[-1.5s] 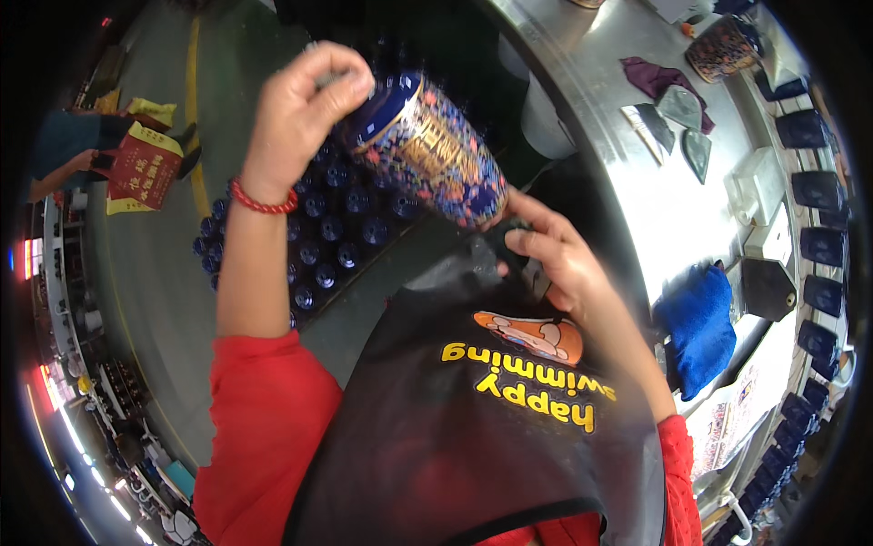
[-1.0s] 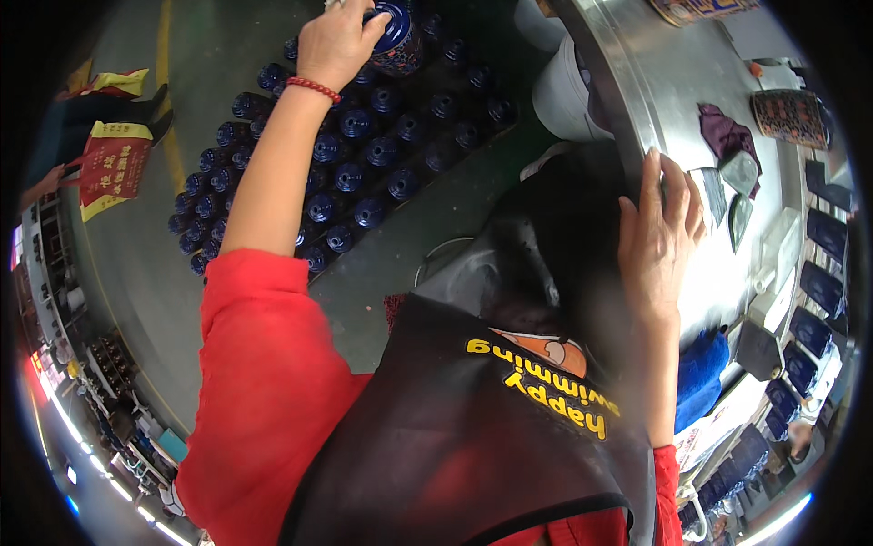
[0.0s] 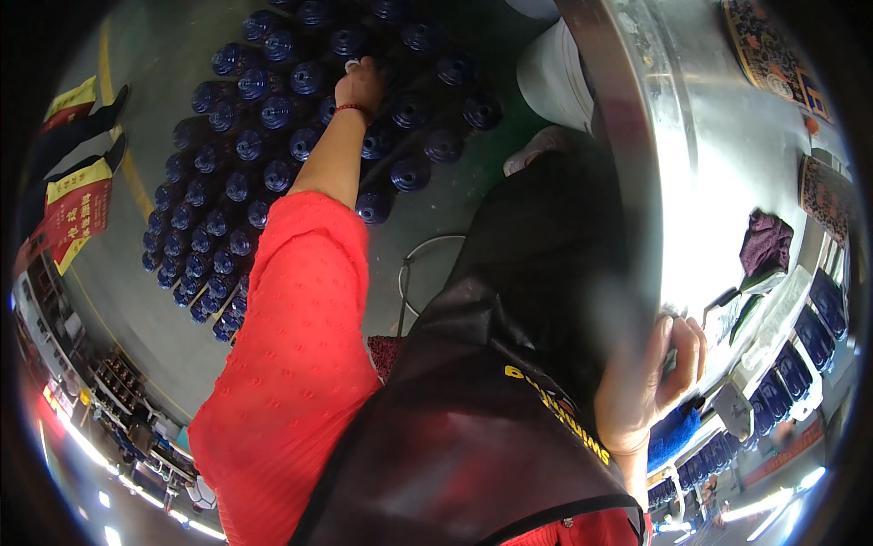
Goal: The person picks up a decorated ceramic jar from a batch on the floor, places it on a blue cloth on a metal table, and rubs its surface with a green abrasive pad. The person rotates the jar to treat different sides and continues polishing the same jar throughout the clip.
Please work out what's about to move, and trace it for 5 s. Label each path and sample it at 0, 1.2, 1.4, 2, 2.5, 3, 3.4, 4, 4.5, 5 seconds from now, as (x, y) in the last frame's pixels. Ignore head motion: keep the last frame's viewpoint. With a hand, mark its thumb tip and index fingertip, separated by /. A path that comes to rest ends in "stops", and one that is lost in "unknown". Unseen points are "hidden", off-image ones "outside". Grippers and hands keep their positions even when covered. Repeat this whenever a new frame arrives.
blue floral ceramic jar: (374, 76) (419, 242) (419, 242) hidden hidden hidden hidden hidden hidden hidden
blue floral ceramic jar: (443, 145) (445, 171) (440, 289) (444, 453) (463, 475) (485, 469) (491, 483) (467, 377) (486, 383) (495, 388)
green abrasive pad: (668, 363) (656, 323) (619, 358) (527, 426) (534, 444) (539, 439) (539, 465) (569, 464) (500, 460) (508, 467)
small white cloth: (352, 64) (402, 151) (309, 258) hidden hidden hidden (420, 434) hidden hidden hidden
left hand: (384, 70)/(368, 65) (443, 176)/(437, 161) (396, 275)/(375, 262) (259, 457)/(267, 426) (297, 497)/(296, 442) (368, 489)/(384, 436) (364, 480)/(399, 411) (420, 317)/(444, 306) (478, 315)/(486, 317) (501, 322)/(503, 319)
right hand: (636, 340)/(653, 313) (627, 325)/(650, 296) (544, 365)/(554, 350) (512, 432)/(505, 420) (530, 449)/(515, 420) (534, 448)/(525, 420) (534, 478)/(519, 455) (565, 461)/(565, 458) (516, 474)/(513, 466) (519, 477)/(519, 471)

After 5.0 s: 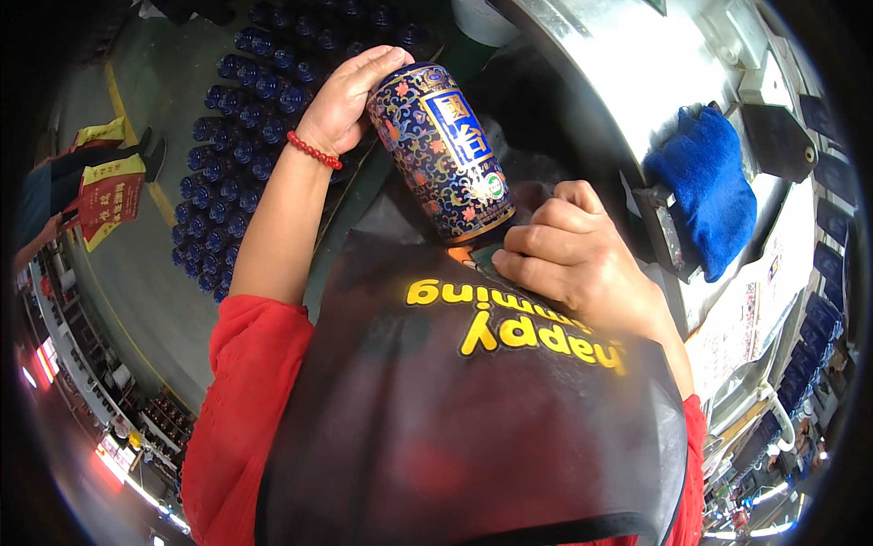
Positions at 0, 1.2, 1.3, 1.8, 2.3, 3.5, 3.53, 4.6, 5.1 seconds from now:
blue floral ceramic jar: (441, 153) (427, 153) (428, 151) (433, 154) (418, 157) (426, 154) (426, 155) (429, 138) (448, 128)
green abrasive pad: (491, 258) (509, 197) (484, 188) (431, 69) (476, 201) hidden hidden hidden hidden
small white cloth: hidden (426, 56) (433, 52) (447, 47) (426, 59) (414, 57) (414, 58) hidden hidden
left hand: (400, 54)/(411, 65) (381, 44)/(409, 54) (387, 40)/(415, 49) (411, 35)/(432, 50) (378, 52)/(403, 61) (382, 49)/(398, 59) (384, 50)/(399, 60) (365, 55)/(384, 65) (389, 48)/(406, 47)
right hand: (522, 291)/(509, 259) (518, 215)/(499, 185) (487, 205)/(471, 178) (457, 111)/(453, 93) (499, 220)/(480, 194) (524, 223)/(515, 144) (523, 229)/(509, 150) (489, 208)/(488, 123) (497, 203)/(505, 119)

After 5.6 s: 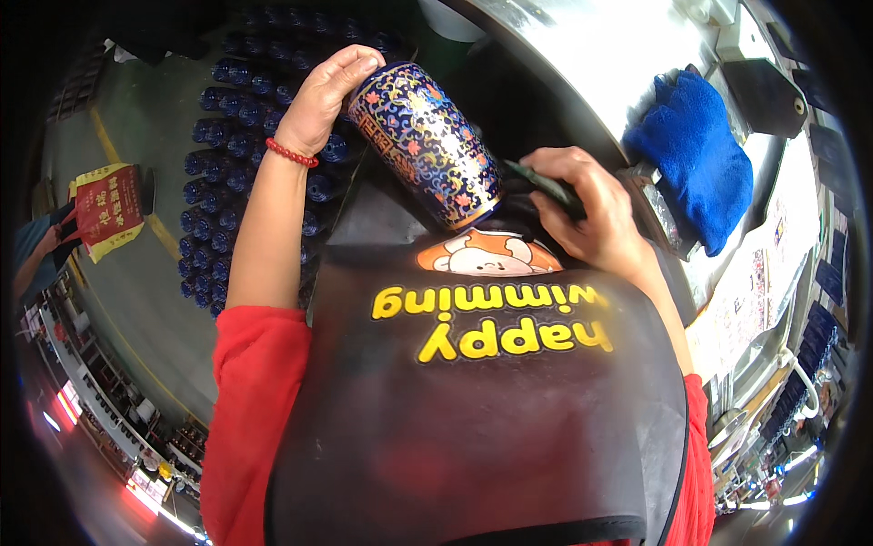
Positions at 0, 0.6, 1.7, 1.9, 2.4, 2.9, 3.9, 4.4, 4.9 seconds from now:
blue floral ceramic jar: (424, 143) (436, 143) (453, 133) (457, 131) (459, 136) (452, 117) (454, 130) (461, 123) (436, 119)
green abrasive pad: (546, 186) (500, 227) (511, 222) (517, 232) hidden hidden (497, 153) (502, 185) (497, 206)
left hand: (373, 63)/(388, 69) (390, 57)/(403, 64) (419, 47)/(423, 56) (422, 41)/(424, 57) (416, 51)/(409, 66) (401, 34)/(405, 49) (431, 36)/(434, 52) (445, 30)/(444, 45) (397, 33)/(402, 47)
right hand: (533, 198)/(533, 165) (530, 258)/(521, 240) (540, 258)/(540, 236) (539, 256)/(537, 242) (542, 205)/(535, 128) (535, 181)/(522, 112) (524, 165)/(516, 142) (526, 193)/(508, 172) (520, 189)/(518, 116)

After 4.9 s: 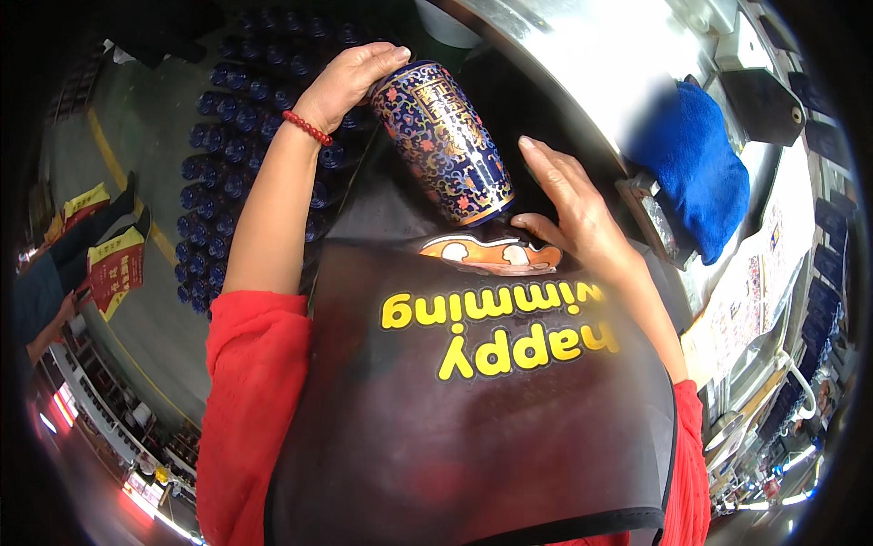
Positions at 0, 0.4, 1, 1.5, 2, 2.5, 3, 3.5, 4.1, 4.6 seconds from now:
blue floral ceramic jar: (442, 143) (448, 140) (470, 163) (399, 117) (396, 122) (350, 114) (262, 79) (262, 61) (352, 72) (381, 92)
small white cloth: hidden hidden hidden hidden (182, 85) (182, 77) (181, 76) (268, 59) (321, 57) (359, 83)
left hand: (402, 54)/(406, 67) (412, 51)/(416, 61) (424, 91)/(422, 98) (278, 75)/(266, 72) (284, 109)/(253, 85) (289, 105)/(238, 93) (237, 64)/(212, 73) (227, 38)/(212, 48) (353, 59)/(338, 58) (382, 88)/(372, 85)
right hand: (527, 217)/(527, 148) (534, 268)/(522, 247) (539, 210)/(527, 146) (495, 152)/(483, 81) (492, 150)/(475, 82) (476, 130)/(462, 61) (512, 77)/(484, 4) (526, 51)/(490, 5) (543, 72)/(499, 20) (531, 66)/(502, 21)

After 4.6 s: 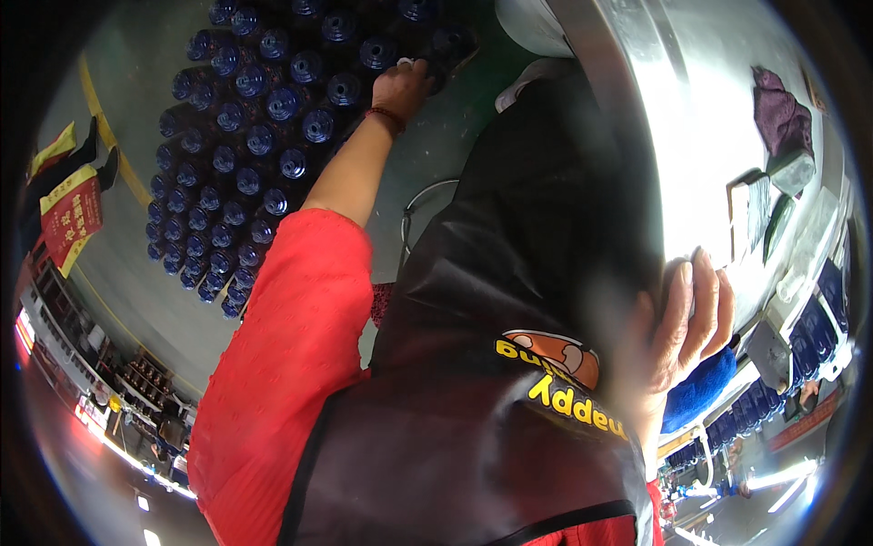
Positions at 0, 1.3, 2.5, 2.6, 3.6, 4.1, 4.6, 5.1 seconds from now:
blue floral ceramic jar: hidden (392, 114) (509, 431) (517, 446) outside outside outside outside
green abrasive pad: hidden hidden hidden hidden (592, 373) (593, 405) (602, 415) (594, 412)
small white cloth: (405, 63) (383, 104) (388, 465) (394, 483) outside hidden hidden hidden
left hand: (431, 79)/(420, 70) (398, 112)/(396, 106) (486, 452)/(452, 452) (494, 463)/(465, 466) (435, 533)/outside (296, 532)/(270, 472) (332, 517)/(315, 467) (337, 522)/(328, 457)
right hand: (656, 291)/(676, 262) (642, 282)/(667, 240) (561, 272)/(555, 220) (562, 280)/(551, 235) (588, 374)/(585, 323) (576, 415)/(588, 386) (586, 417)/(606, 402) (581, 425)/(592, 386)

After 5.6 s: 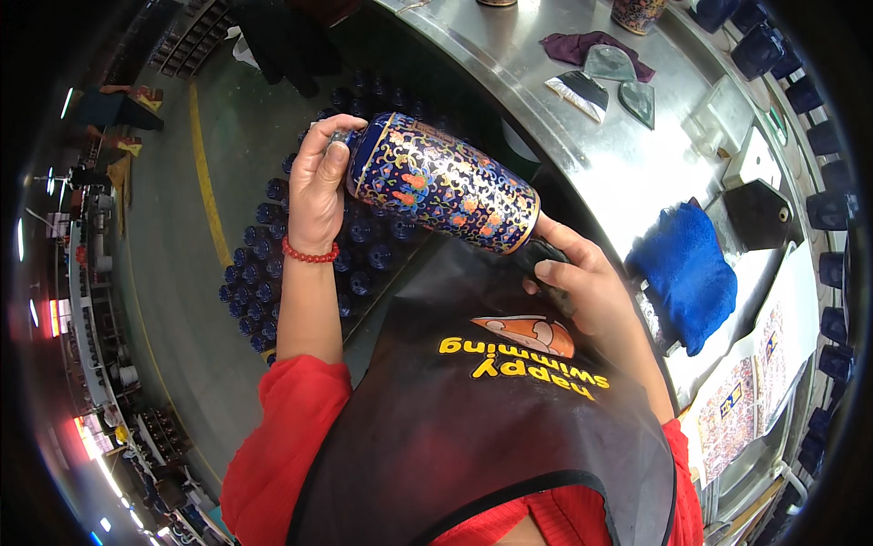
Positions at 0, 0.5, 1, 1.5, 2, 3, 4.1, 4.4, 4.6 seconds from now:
blue floral ceramic jar: (443, 183) (457, 215) (477, 262) (490, 262) (495, 264) stops
green abrasive pad: (543, 262) (548, 306) (575, 293) (540, 303) (505, 313) (529, 308) (576, 256) hidden hidden
left hand: (338, 138)/(359, 119) (367, 139)/(394, 135) (460, 164)/(476, 180) (489, 166)/(500, 184) (503, 171)/(512, 189) stops
right hand: (538, 272)/(516, 215) (539, 326)/(517, 274) (572, 332)/(541, 294) (543, 325)/(511, 294) (532, 343)/(524, 322) (530, 315)/(531, 300) (565, 257)/(568, 223) (503, 296)/(522, 235) (509, 295)/(519, 241)

